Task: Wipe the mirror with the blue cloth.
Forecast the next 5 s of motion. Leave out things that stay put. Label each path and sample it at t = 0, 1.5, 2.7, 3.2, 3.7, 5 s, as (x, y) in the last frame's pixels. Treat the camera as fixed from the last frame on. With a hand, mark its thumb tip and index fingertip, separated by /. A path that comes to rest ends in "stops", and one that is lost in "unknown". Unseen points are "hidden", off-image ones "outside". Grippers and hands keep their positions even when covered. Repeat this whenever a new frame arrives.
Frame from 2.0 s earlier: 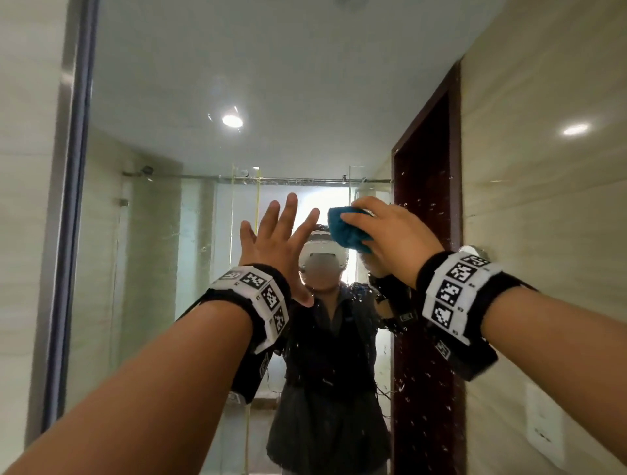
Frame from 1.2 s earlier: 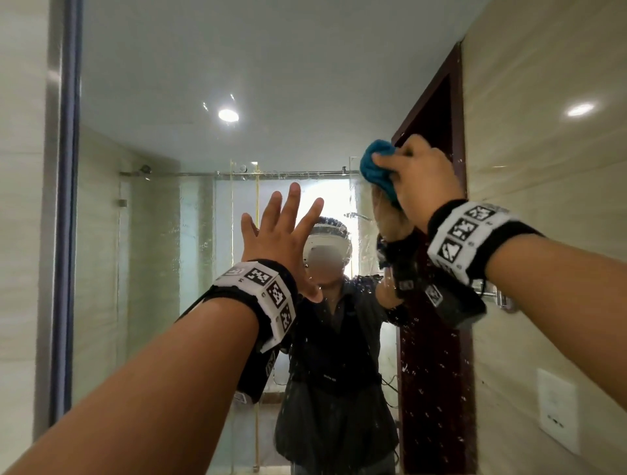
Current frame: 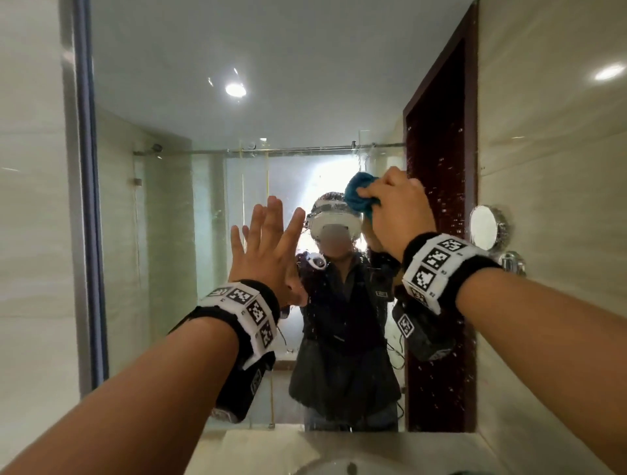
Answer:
blue cloth: (361, 193) (292, 256) (354, 286) (355, 263) (329, 380) (305, 470)
left hand: (307, 302)/(298, 208) (280, 345)/(276, 247) (283, 349)/(277, 249) (287, 407)/(268, 307) (287, 408)/(272, 319) outside/(266, 407)
right hand: (374, 204)/(357, 190) (309, 280)/(285, 258) (371, 313)/(352, 289) (366, 279)/(353, 254) (348, 416)/(326, 396) outside

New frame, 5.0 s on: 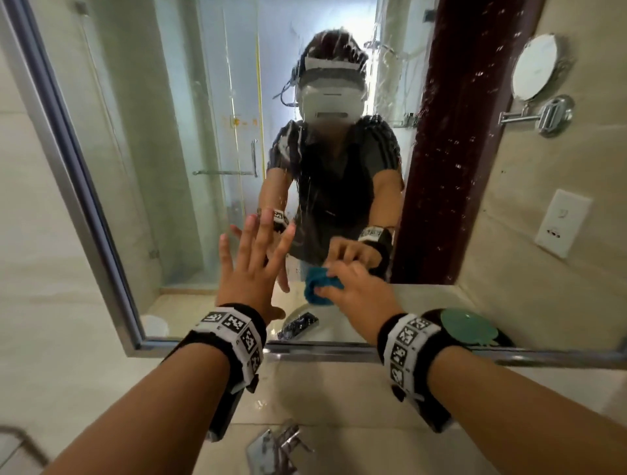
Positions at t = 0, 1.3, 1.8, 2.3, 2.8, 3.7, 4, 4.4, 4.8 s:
blue cloth: (321, 285) (370, 279) (447, 33) (447, 13) outside outside outside outside outside
left hand: (289, 314)/(284, 223) (355, 245)/(347, 147) (330, 232)/(337, 156) (409, 14)/outside (417, 43)/outside (420, 47)/outside stops
right hand: (344, 321)/(324, 293) (369, 296)/(361, 274) (456, 65)/(448, 23) (468, 49)/(449, 9) (459, 14)/outside outside outside outside outside

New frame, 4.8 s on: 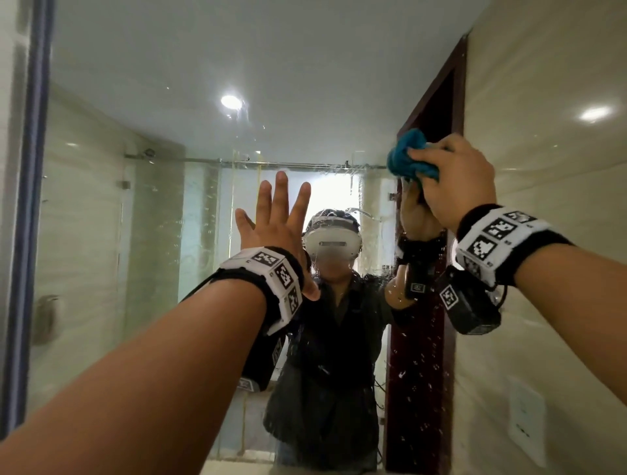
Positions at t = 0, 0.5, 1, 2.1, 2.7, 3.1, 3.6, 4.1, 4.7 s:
blue cloth: (408, 156) (399, 173) (345, 279) (442, 202) (454, 197) (392, 332) (416, 283) (406, 294) (394, 296)
left hand: (317, 296)/(303, 184) (319, 299)/(302, 184) (326, 301)/(303, 185) (367, 344)/(356, 232) (369, 346)/(355, 233) (372, 348)/(355, 234) (374, 352)/(353, 240) (349, 429)/(346, 320) (347, 439)/(339, 325)
right hand: (420, 170)/(413, 151) (409, 187)/(397, 167) (374, 307)/(345, 287) (460, 218)/(443, 195) (475, 215)/(460, 191) (425, 377)/(396, 347) (429, 307)/(413, 282) (424, 322)/(405, 293) (406, 319)/(393, 296)

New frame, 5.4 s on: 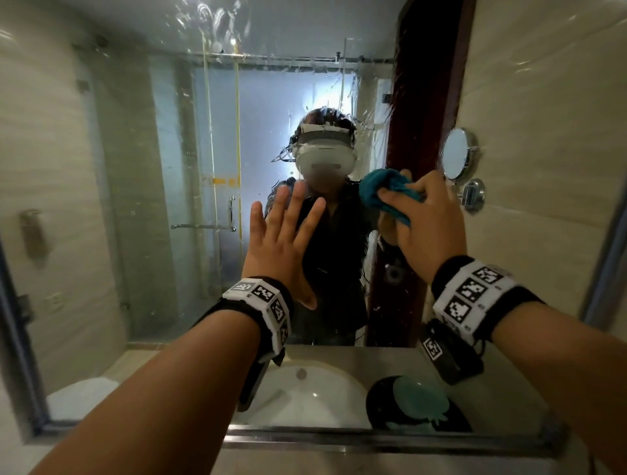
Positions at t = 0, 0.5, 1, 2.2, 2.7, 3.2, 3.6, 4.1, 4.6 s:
blue cloth: (383, 191) (361, 296) (329, 366) (368, 308) (383, 427) (405, 235) (412, 158) (432, 83) (434, 39)
left hand: (321, 300)/(315, 196) (303, 364)/(294, 265) (303, 355)/(289, 279) (334, 396)/(336, 320) (337, 398)/(336, 321) (373, 256)/(382, 157) (379, 197)/(367, 79) (385, 200)/(370, 76) (394, 166)/(369, 71)
right hand: (391, 213)/(382, 190) (374, 312)/(355, 299) (341, 406)/(326, 374) (379, 330)/(366, 312) (401, 442)/(386, 431) (410, 260)/(400, 237) (406, 183)/(407, 158) (434, 102)/(427, 87) (439, 50)/(431, 33)

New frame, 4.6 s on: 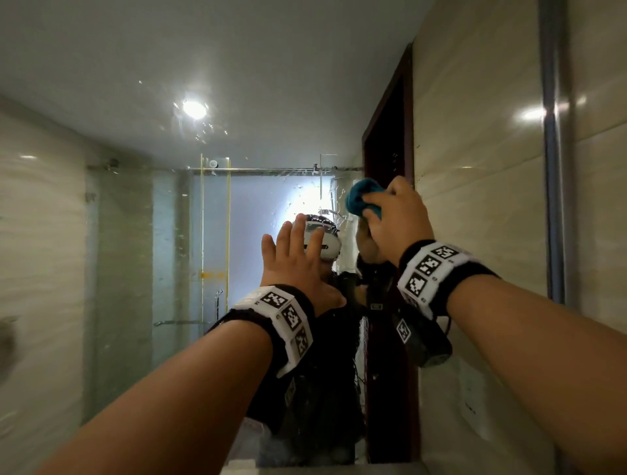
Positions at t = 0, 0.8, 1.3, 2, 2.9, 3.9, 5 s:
blue cloth: (363, 198) (338, 192) (394, 142) (423, 139) (430, 182) (381, 288) (457, 260)
left hand: (345, 292)/(317, 219) (348, 250)/(323, 155) (348, 252)/(322, 155) (346, 253)/(321, 156) (346, 277)/(324, 178) (371, 330)/(351, 232) (375, 334)/(351, 231)
right hand: (367, 206)/(361, 192) (344, 204)/(330, 191) (402, 152)/(394, 140) (431, 146)/(427, 132) (438, 192)/(433, 179) (398, 307)/(383, 291) (466, 276)/(465, 254)

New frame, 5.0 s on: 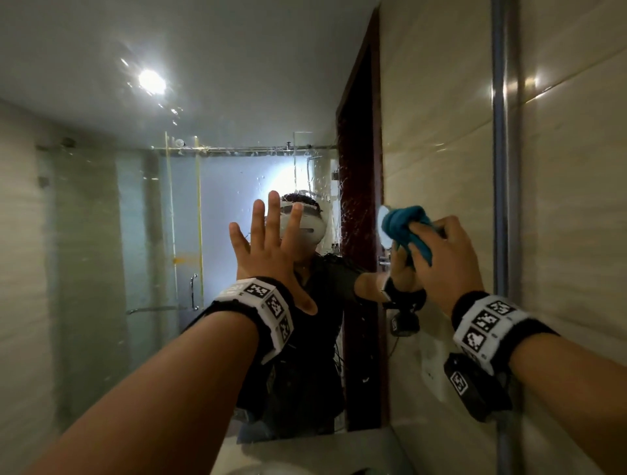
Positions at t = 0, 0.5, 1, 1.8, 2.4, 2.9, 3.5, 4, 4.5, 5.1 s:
blue cloth: (405, 228) (426, 230) (435, 217) (370, 331) (361, 320) (367, 313) (357, 366) (404, 313) (375, 401) outside
left hand: (322, 307)/(292, 200) (323, 307)/(292, 200) (322, 308)/(294, 200) (324, 393)/(310, 294) (330, 398)/(309, 299) (331, 400)/(310, 299) (331, 401)/(311, 299) (331, 402)/(312, 299) (316, 462)/(307, 356) outside/(272, 404)
right hand: (413, 244)/(412, 222) (441, 245)/(439, 217) (435, 217)/(445, 210) (360, 391)/(359, 338) (372, 342)/(356, 315) (378, 340)/(360, 312) (351, 390)/(348, 363) (411, 327)/(402, 301) (377, 406)/(361, 385) outside

